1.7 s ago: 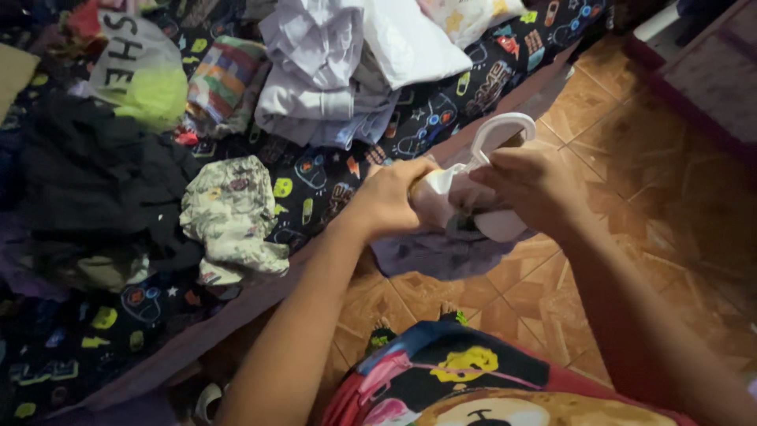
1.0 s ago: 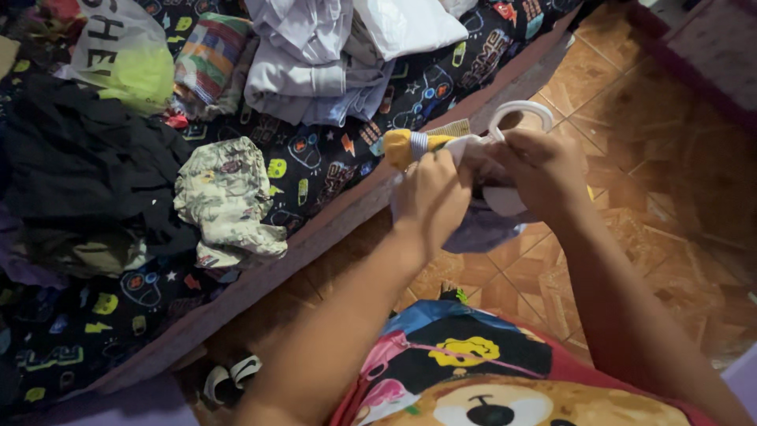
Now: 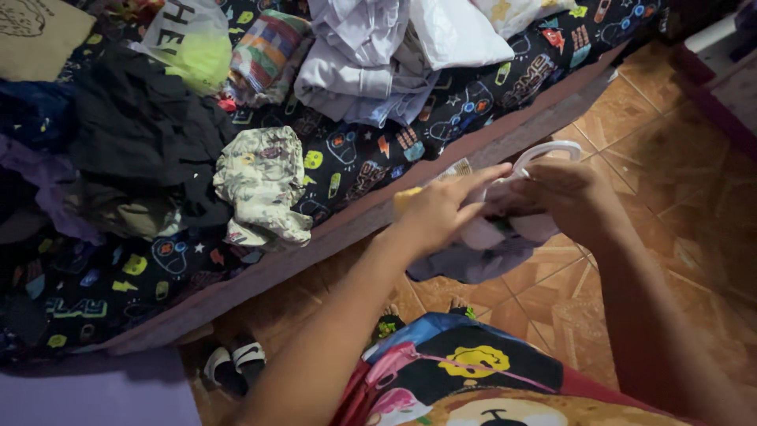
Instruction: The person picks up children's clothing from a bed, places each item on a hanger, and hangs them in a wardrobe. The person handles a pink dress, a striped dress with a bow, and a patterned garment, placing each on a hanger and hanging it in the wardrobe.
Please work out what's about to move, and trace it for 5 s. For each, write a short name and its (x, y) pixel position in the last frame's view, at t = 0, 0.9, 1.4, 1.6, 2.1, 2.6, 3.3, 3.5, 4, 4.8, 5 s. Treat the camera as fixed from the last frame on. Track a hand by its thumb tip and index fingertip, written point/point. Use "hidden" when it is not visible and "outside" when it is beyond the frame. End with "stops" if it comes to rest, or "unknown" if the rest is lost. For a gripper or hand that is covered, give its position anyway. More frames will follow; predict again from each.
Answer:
blue striped dress with yellow sleeves: (479, 237) (508, 200) (514, 194) (526, 186) (507, 208) (518, 200) (477, 208) (488, 212) (495, 214) (491, 224) (467, 213)
white plastic hanger: (518, 175) (648, 74) (648, 98) (645, 87) (608, 115) (611, 110) (628, 124) (628, 123) (609, 136) (590, 138) (567, 140)
left hand: (486, 215)/(503, 162) (435, 243)/(435, 208) (412, 203)/(418, 160) (464, 178)/(462, 156) (436, 183)/(448, 170) (447, 179)/(446, 163) (520, 248)/(529, 219) (478, 197)/(467, 182) (443, 190)/(447, 191) (451, 191)/(446, 188) (450, 184)/(441, 180)
right hand: (518, 188)/(517, 187) (644, 89)/(637, 82) (644, 112)/(634, 117) (633, 106)/(628, 99) (564, 125)/(604, 115) (589, 107)/(603, 106) (613, 115)/(624, 110) (611, 116)/(625, 107) (603, 131)/(609, 122) (564, 130)/(593, 131) (517, 150)/(589, 127)

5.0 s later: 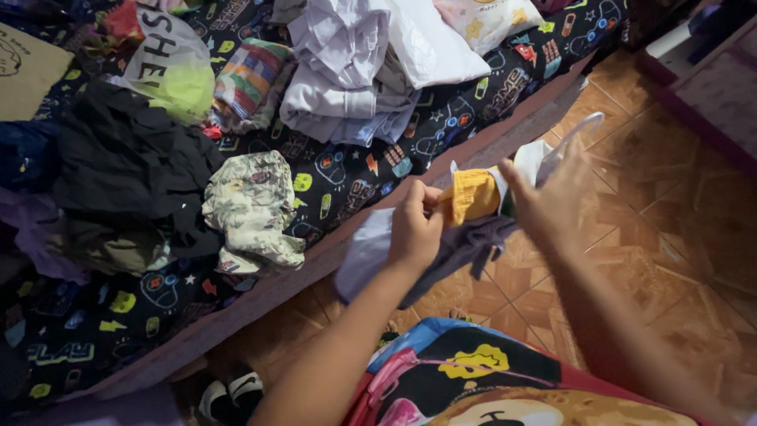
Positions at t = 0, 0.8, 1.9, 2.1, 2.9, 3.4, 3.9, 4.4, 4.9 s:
blue striped dress with yellow sleeves: (464, 231) (401, 222) (440, 258) (434, 252) (434, 247) (428, 248) (429, 243) (438, 244) (442, 235)
white plastic hanger: (554, 156) (374, 109) (327, 240) (326, 234) (339, 242) (345, 249) (348, 247) (351, 253) (345, 250)
left hand: (444, 203)/(435, 200) (404, 174)/(365, 94) (405, 211)/(398, 197) (411, 210)/(402, 197) (423, 220)/(412, 200) (424, 227)/(413, 207) (428, 224)/(416, 201) (422, 233)/(428, 195) (430, 231)/(429, 198)
right hand: (507, 167)/(573, 142) (436, 174)/(432, 147) (459, 247)/(458, 239) (454, 238)/(454, 228) (458, 231)/(470, 237) (457, 220)/(463, 215) (451, 218)/(461, 210) (463, 192)/(468, 197) (470, 209)/(463, 207)

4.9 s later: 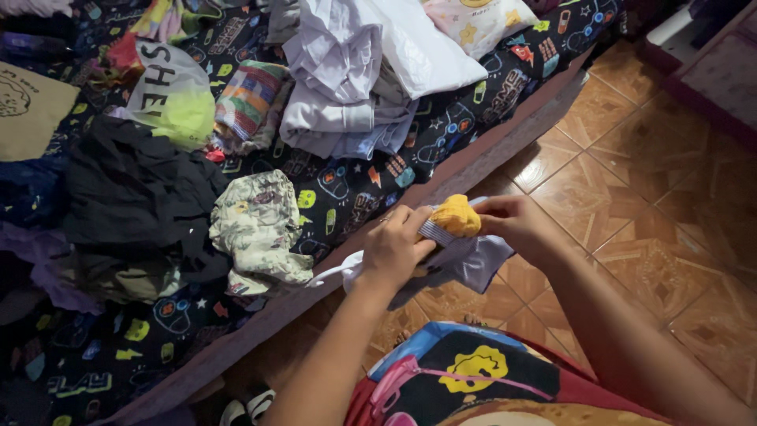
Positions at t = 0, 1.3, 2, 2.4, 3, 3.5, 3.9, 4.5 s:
blue striped dress with yellow sleeves: (447, 246) (447, 232) (436, 198) (448, 225) (461, 226) (441, 219) (450, 168) (459, 194)
white plastic hanger: (349, 269) (342, 176) (403, 137) (451, 159) (414, 153) (431, 129) (442, 46) (485, 80)
left hand: (434, 243)/(430, 210) (424, 199)/(431, 168) (408, 192)/(407, 163) (417, 216)/(435, 185) (432, 172)/(429, 163) (452, 155)/(436, 148) (463, 258)/(475, 238) (403, 239)/(401, 222)
right hand: (473, 217)/(467, 215) (460, 225)/(462, 206) (451, 243)/(450, 223) (483, 190)/(500, 146) (529, 153)/(521, 146) (497, 188)/(494, 159) (507, 131)/(512, 108) (549, 152)/(545, 127)

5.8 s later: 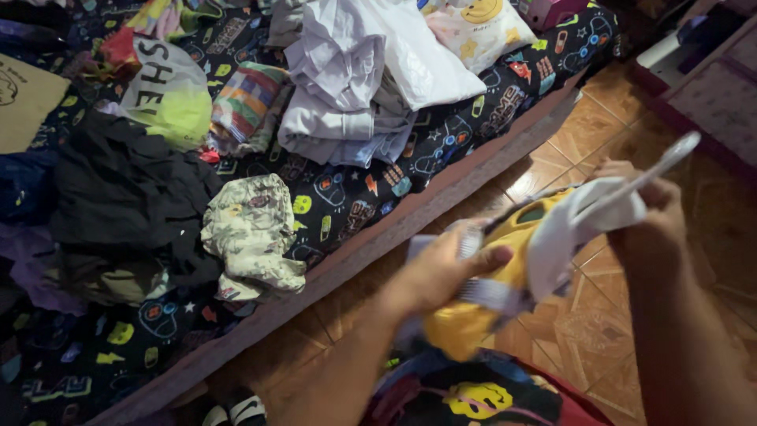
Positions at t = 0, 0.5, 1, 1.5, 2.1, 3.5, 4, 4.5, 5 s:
blue striped dress with yellow sleeves: (509, 266) (488, 334) (482, 331) (473, 338) (473, 336) (474, 322) (473, 309) (475, 317) (475, 317)
white plastic hanger: (621, 195) (526, 395) (522, 392) (542, 386) (538, 399) (498, 423) (496, 424) (499, 425) (504, 425)
left hand: (496, 257)/(483, 237) (473, 333)/(449, 319) (494, 307)/(478, 274) (487, 329)/(474, 294) (467, 325)/(446, 307) (465, 331)/(464, 321) (475, 330)/(466, 320) (477, 330)/(469, 322) (480, 331)/(472, 324)
right hand: (615, 207)/(605, 189) (573, 347)/(563, 333) (570, 350)/(554, 329) (487, 314)/(492, 306) (502, 320)/(506, 310) (495, 318)/(510, 300) (495, 310)/(526, 301) (498, 312)/(532, 301) (498, 315)/(529, 306)

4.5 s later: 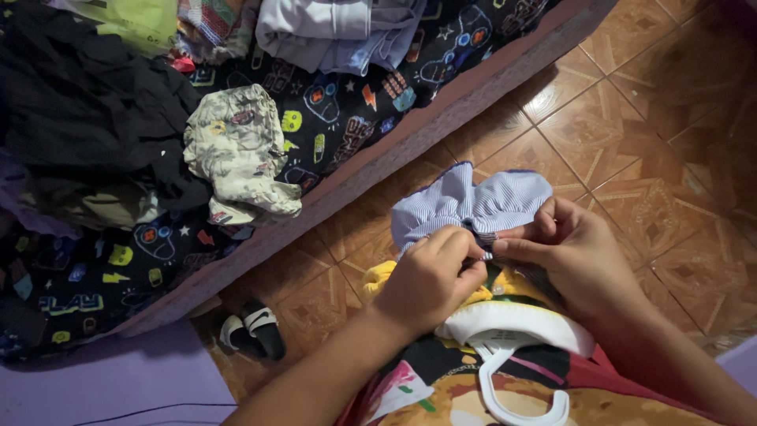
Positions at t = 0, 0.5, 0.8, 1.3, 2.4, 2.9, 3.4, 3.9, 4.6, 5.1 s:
blue striped dress with yellow sleeves: (479, 248) (479, 248) (485, 246) (486, 242) (473, 234) stops
white plastic hanger: (494, 357) (500, 357) (496, 355) (495, 355) (492, 346) stops
left hand: (480, 263)/(472, 254) (483, 263)/(475, 256) (481, 262)/(472, 254) (486, 265)/(471, 261) (483, 273)/(477, 261) (487, 252)/(495, 233) (486, 259)/(483, 255) (474, 251)/(474, 241) (470, 255)/(491, 240) (471, 263)/(481, 252)
right hand: (506, 243)/(546, 232) (504, 246)/(541, 237) (501, 251)/(538, 246) (504, 247)/(512, 239) (493, 248)/(482, 246) (500, 258)/(498, 232) (511, 255)/(504, 228) (497, 257)/(490, 247) (501, 262)/(496, 248) (500, 244)/(489, 247)

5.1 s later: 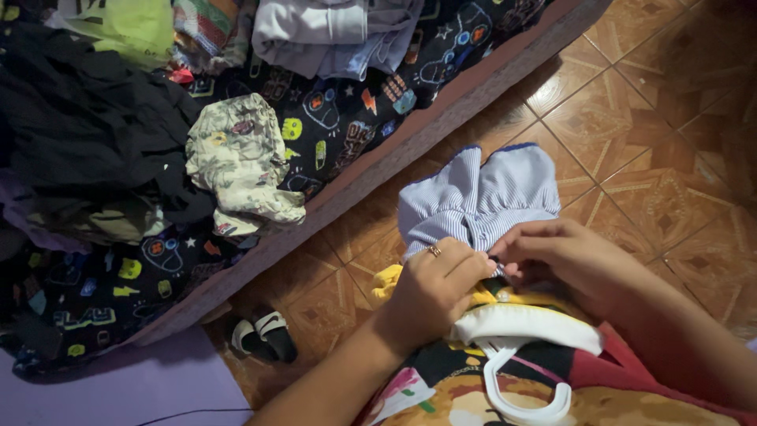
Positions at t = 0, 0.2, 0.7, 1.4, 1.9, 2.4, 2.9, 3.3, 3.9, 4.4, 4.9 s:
blue striped dress with yellow sleeves: (483, 243) (480, 243) (481, 243) (478, 242) (477, 242) (469, 246) (472, 249) (469, 245) (477, 258) stops
white plastic hanger: (499, 357) (498, 358) (500, 355) (506, 353) (505, 350) (510, 349) (505, 354) (510, 351) (509, 353) (516, 359) (514, 351)
left hand: (476, 277)/(486, 266) (474, 281)/(485, 267) (479, 272)/(484, 266) (480, 270)/(494, 256) (485, 263)/(484, 254) (486, 264)/(501, 244) (481, 271)/(495, 253) (490, 279)/(505, 263) (487, 282)/(490, 277) (497, 286)/(493, 280) (489, 281)/(479, 251)
right hand: (505, 255)/(494, 257) (503, 258)/(496, 258) (505, 259)/(496, 258) (513, 267)/(507, 260) (509, 263)/(494, 254) (507, 256)/(498, 252) (503, 270)/(492, 264) (507, 280)/(499, 266) (516, 276)/(502, 271) (518, 290)/(509, 279) (501, 278)/(503, 270)

